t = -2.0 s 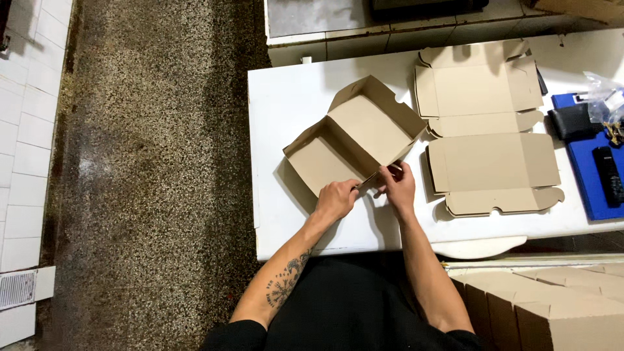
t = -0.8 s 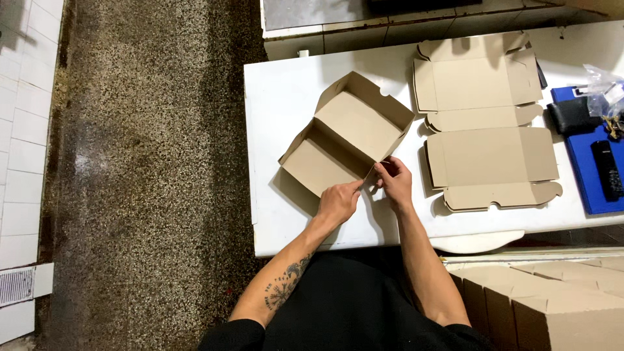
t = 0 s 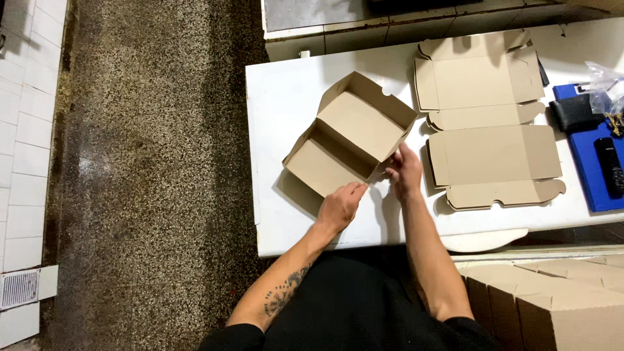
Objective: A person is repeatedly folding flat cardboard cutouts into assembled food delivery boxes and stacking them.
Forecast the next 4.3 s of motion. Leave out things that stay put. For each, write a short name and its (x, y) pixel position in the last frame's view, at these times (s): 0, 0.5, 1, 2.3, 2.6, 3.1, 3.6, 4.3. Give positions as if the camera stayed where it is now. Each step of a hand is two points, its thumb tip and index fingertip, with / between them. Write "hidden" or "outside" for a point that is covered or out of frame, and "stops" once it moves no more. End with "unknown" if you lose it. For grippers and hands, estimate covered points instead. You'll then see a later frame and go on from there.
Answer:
brown cardboard food box: (349, 137) (349, 141) (342, 174) (375, 175) (429, 200) outside outside outside
left hand: (360, 201)/(367, 191) (299, 132)/(273, 100) (298, 162)/(306, 147) (337, 188)/(333, 160) (370, 188)/(383, 163) (470, 288)/(503, 278) (395, 226)/(391, 215) (380, 234)/(378, 227)
right hand: (400, 144)/(398, 147) (398, 162)/(404, 123) (394, 189)/(388, 170) (395, 219)/(431, 197) (424, 284)/(486, 267) outside outside outside

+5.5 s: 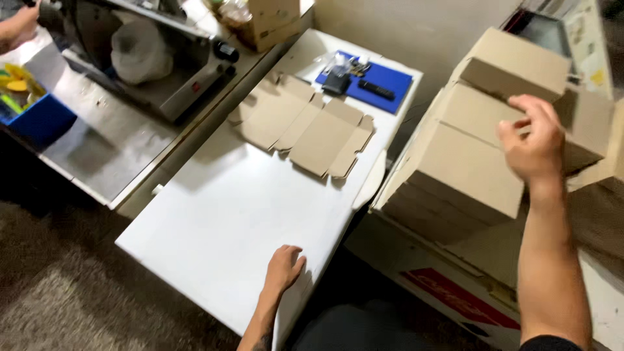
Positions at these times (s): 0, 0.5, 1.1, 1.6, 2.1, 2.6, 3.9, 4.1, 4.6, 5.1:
brown cardboard food box blank: (302, 126) (302, 126) (302, 122) (303, 121) (301, 117) (238, 212) (220, 233) (219, 232) (233, 243) (235, 245)
left hand: (303, 257)/(301, 251) (302, 261)/(299, 256) (303, 231)/(297, 229) (303, 228)/(297, 228) (301, 228)/(294, 228) (225, 250)/(230, 246) (272, 237)/(270, 230) (272, 238)/(270, 229) (286, 247)/(279, 256) (272, 203)/(264, 174)
right hand: (503, 126)/(509, 102) (335, 187)/(332, 182) (333, 173)/(334, 171) (333, 159)/(334, 166) (323, 159)/(318, 156) (292, 238)/(284, 236) (284, 223)/(283, 224) (283, 223)/(282, 224) (280, 193)/(290, 173) (293, 186)/(294, 182)

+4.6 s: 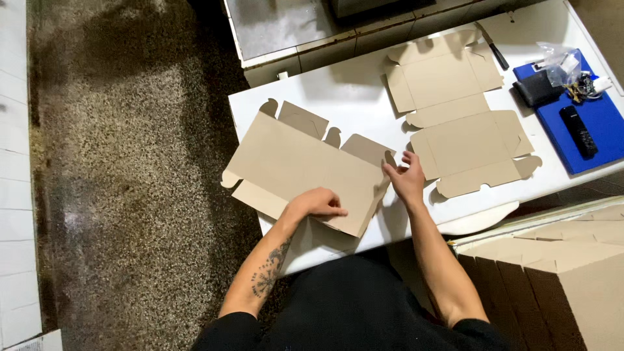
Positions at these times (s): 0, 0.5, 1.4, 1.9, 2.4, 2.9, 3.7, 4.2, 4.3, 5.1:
brown cardboard food box blank: (310, 171) (312, 171) (311, 174) (309, 172) (310, 168) (309, 160) (314, 158) (321, 156) (319, 157) (311, 155)
left hand: (350, 218)/(338, 216) (368, 166)/(382, 135) (365, 164)/(367, 167) (364, 165)/(368, 168) (365, 166)/(373, 167) (366, 169)/(374, 170) (314, 177)/(323, 169) (270, 195)/(279, 180) (271, 186)/(279, 178) (296, 207)/(299, 201)
right hand: (384, 165)/(407, 153) (400, 167)/(403, 163) (391, 177)/(389, 175) (386, 172)/(388, 171) (391, 177)/(386, 177) (383, 178)/(381, 178) (396, 176)/(395, 170) (334, 217)/(333, 203) (319, 243)/(314, 231) (332, 195)/(326, 191)

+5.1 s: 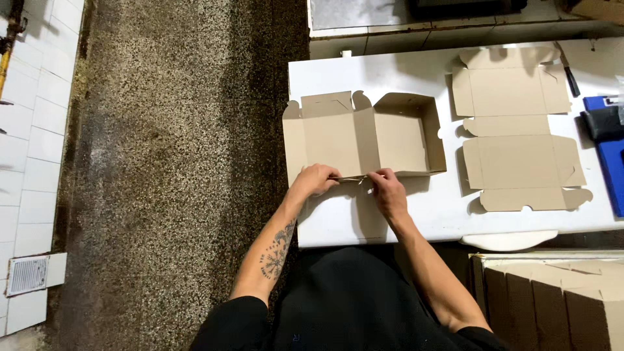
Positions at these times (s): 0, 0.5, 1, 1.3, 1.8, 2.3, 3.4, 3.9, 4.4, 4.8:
brown cardboard food box blank: (364, 137) (353, 137) (349, 136) (351, 137) (360, 135) (366, 132) (372, 130) (376, 133) (374, 136) (371, 132)
left hand: (337, 183)/(340, 179) (336, 183)/(340, 177) (333, 186)/(336, 181) (286, 188)/(298, 178) (315, 186)/(314, 183) (328, 184)/(326, 183) (359, 184)/(356, 190) (386, 178)/(379, 172) (395, 175)/(379, 167) (395, 175)/(381, 170)
right hand: (374, 181)/(369, 175) (355, 177)/(351, 169) (359, 178)/(355, 174) (344, 187)/(341, 176) (345, 179)/(342, 182) (346, 180)/(345, 181) (380, 207)/(372, 198) (424, 201)/(418, 199) (426, 200)/(427, 200) (415, 195)/(414, 193)

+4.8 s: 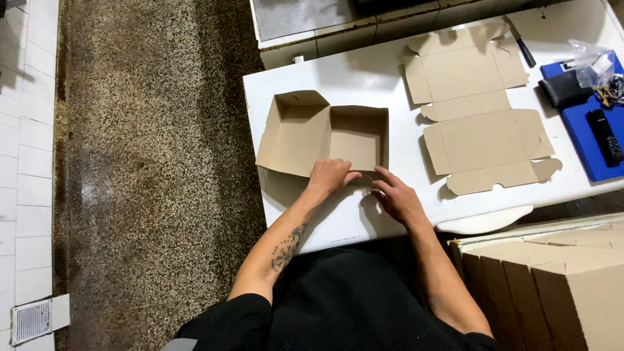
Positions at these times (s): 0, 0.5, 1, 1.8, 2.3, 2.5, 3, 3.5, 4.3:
left hand: (356, 176)/(342, 172) (331, 182)/(330, 185) (319, 182)/(330, 175) (321, 175)/(327, 175) (330, 178)/(331, 181) (329, 176)/(331, 178) (328, 175)/(332, 175) (321, 187)/(330, 177) (289, 155)/(277, 170)
right hand: (376, 193)/(374, 191) (372, 179)/(375, 176) (371, 180)/(371, 176) (373, 183)/(371, 180) (370, 186)/(368, 182) (367, 187)/(368, 181) (368, 184)/(371, 180) (370, 183)/(368, 176) (366, 188)/(379, 162)

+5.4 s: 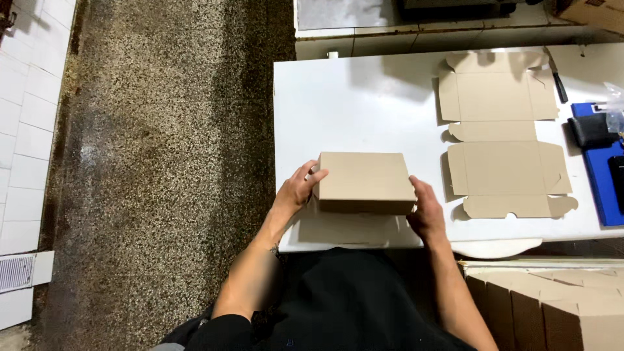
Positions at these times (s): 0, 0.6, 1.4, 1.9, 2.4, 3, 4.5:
brown cardboard food box blank: (364, 181) (364, 188) (409, 208) outside outside outside outside
left hand: (311, 183)/(326, 170) (330, 200)/(334, 175) (358, 206)/(360, 176) (451, 273)/(474, 263) outside outside (352, 200)/(353, 196)
right hand: (408, 207)/(413, 177) (407, 207)/(408, 184) (417, 262)/(447, 253) outside outside outside (447, 273)/(448, 269)

